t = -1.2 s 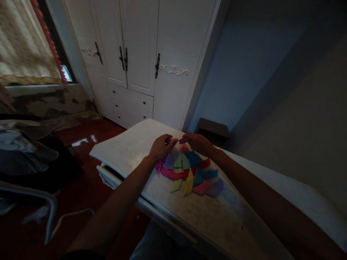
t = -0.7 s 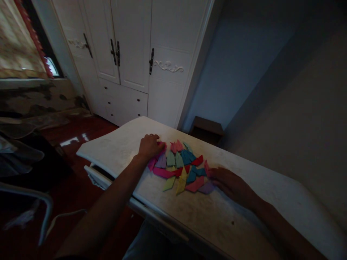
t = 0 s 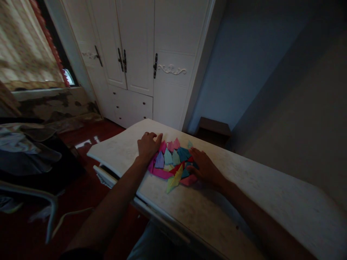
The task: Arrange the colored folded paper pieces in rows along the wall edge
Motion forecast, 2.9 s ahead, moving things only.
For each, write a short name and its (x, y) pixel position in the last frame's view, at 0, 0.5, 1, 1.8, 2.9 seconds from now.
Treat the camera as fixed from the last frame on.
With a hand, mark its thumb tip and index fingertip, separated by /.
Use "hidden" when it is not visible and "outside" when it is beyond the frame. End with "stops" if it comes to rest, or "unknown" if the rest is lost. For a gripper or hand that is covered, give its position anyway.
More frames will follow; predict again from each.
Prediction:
pile of colored folded paper pieces: (173, 164) (172, 164) (174, 166) (180, 167) (172, 157)
left hand: (161, 135)/(157, 137) (161, 149)/(157, 141) (167, 159)/(160, 145) (165, 154)/(162, 144) (167, 165)/(167, 157)
right hand: (186, 168)/(186, 150) (165, 150)/(168, 136) (171, 146)/(166, 141) (204, 158)/(200, 147) (188, 163)/(190, 153)

